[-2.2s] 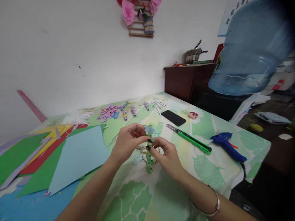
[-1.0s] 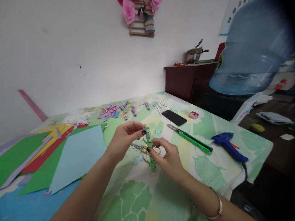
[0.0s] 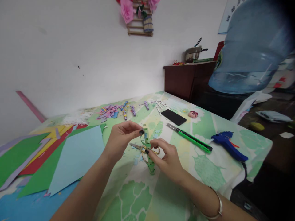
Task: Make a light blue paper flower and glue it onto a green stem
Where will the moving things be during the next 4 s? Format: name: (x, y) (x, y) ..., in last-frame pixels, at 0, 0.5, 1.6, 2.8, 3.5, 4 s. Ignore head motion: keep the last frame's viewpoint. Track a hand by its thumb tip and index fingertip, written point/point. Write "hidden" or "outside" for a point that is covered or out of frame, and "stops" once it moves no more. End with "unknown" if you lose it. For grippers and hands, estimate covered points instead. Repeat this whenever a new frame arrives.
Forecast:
left hand: (144, 131)/(141, 130) (146, 132)/(143, 127) (144, 135)/(144, 128) (143, 131)/(145, 125) (144, 132)/(143, 128) (144, 130)/(146, 123)

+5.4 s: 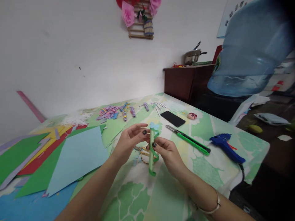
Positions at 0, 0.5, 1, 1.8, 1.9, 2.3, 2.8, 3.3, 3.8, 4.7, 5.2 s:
green paper stem with dotted ribbon: (152, 149) (149, 154) (149, 155) stops
left hand: (147, 132)/(148, 125) (143, 131)/(142, 129) (143, 133)/(140, 133) (143, 132)/(140, 134) (143, 132)/(140, 134) (143, 132)/(140, 134) (145, 133)/(140, 134) (144, 133)/(140, 133) (140, 132)/(138, 133) stops
right hand: (152, 145)/(151, 147) (147, 149)/(150, 149) (147, 151)/(148, 150) stops

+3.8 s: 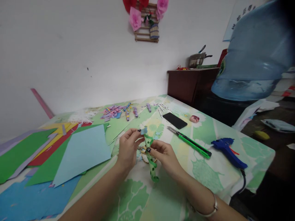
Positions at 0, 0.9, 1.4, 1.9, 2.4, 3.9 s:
green paper stem with dotted ribbon: (150, 155) (149, 155) (149, 155) (150, 153) (136, 151) (133, 133)
left hand: (142, 131)/(140, 132) (144, 130)/(142, 133) (143, 130)/(142, 133) (146, 134)/(147, 135) (139, 141)/(140, 136) (137, 124)/(134, 124)
right hand: (147, 149)/(148, 150) (148, 151)/(151, 151) (147, 151)/(150, 151) (149, 148)/(152, 147) (144, 147)/(143, 143) (162, 126)/(158, 126)

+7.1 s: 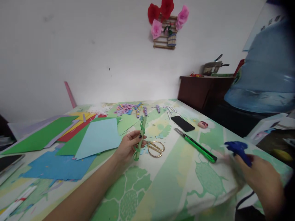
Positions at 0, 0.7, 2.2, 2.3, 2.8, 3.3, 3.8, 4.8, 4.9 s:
green paper stem with dotted ribbon: (140, 139) (150, 146) (150, 147) (150, 147) (146, 142) (144, 142) (144, 141) (146, 143) (146, 143)
blue hot glue gun: (239, 150) (179, 152) (179, 154) (178, 154) (221, 138) (221, 149) stops
small light blue paper flower: hidden hidden hidden hidden hidden hidden (158, 138) (153, 128) (153, 128)
left hand: (144, 137)/(143, 134) (152, 145)/(153, 143) (153, 146)/(154, 145) (153, 147)/(154, 145) (148, 141)/(149, 139) (148, 140)/(148, 138) (147, 140)/(147, 138) (149, 143)/(147, 139) (149, 142)/(148, 139)
right hand: (233, 154)/(237, 159) (175, 161)/(172, 166) (175, 162)/(173, 165) (174, 163)/(173, 167) (216, 145)/(224, 142) (180, 135)/(175, 133) (160, 139)/(159, 137) (155, 128)/(157, 129) (154, 129)/(156, 130)

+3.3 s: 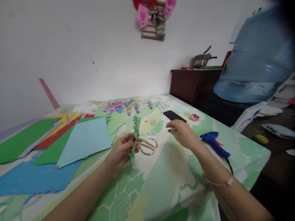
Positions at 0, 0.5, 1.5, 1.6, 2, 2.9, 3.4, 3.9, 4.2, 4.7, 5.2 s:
green paper stem with dotted ribbon: (135, 141) (134, 140) (137, 142) (136, 142) (137, 143) (136, 143) (136, 143) (129, 139) (128, 139) (121, 134) (111, 128)
blue hot glue gun: (213, 142) (213, 142) (213, 142) (213, 142) (213, 142) (213, 142) (213, 142) (213, 142) (211, 139) (213, 138) (191, 144)
small light blue paper flower: hidden (151, 135) (143, 125) (143, 126) (141, 129) (140, 130) (139, 129) hidden hidden hidden hidden
left hand: (138, 139)/(138, 136) (137, 138)/(138, 136) (139, 141)/(138, 137) (139, 141)/(139, 138) (140, 141)/(141, 138) (139, 140)/(140, 138) (140, 140)/(138, 137) (136, 136)/(134, 134) (133, 135)/(135, 132) (125, 130)/(122, 128) (115, 125)/(114, 123)
right hand: (172, 130)/(167, 128) (153, 136)/(152, 133) (145, 126)/(148, 127) (144, 126)/(147, 127) (142, 129)/(145, 130) (146, 124)/(147, 128) (145, 125)/(147, 127) (193, 123)/(194, 122) (210, 142)/(221, 141) (210, 142)/(217, 144) unknown

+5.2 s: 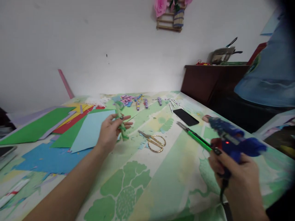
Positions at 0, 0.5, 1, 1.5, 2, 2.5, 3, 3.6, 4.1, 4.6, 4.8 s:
green paper stem with dotted ribbon: (121, 121) (145, 134) (147, 134) (147, 135) (147, 134) (147, 134) (147, 136) (140, 129) stops
blue hot glue gun: (207, 146) (169, 150) (168, 150) (168, 151) (167, 152) (166, 154) (184, 157) (221, 141) (223, 142) stops
small light blue paper flower: hidden hidden hidden hidden hidden hidden hidden (162, 131) (162, 129) (155, 123) (149, 127)
left hand: (125, 118)/(124, 116) (150, 136)/(147, 134) (151, 138)/(149, 136) (152, 139)/(149, 137) (152, 139)/(149, 137) (152, 140)/(149, 137) (151, 137)/(148, 135) (144, 130)/(143, 128) (144, 131)/(142, 128) (145, 131)/(142, 129) (146, 132)/(143, 130)

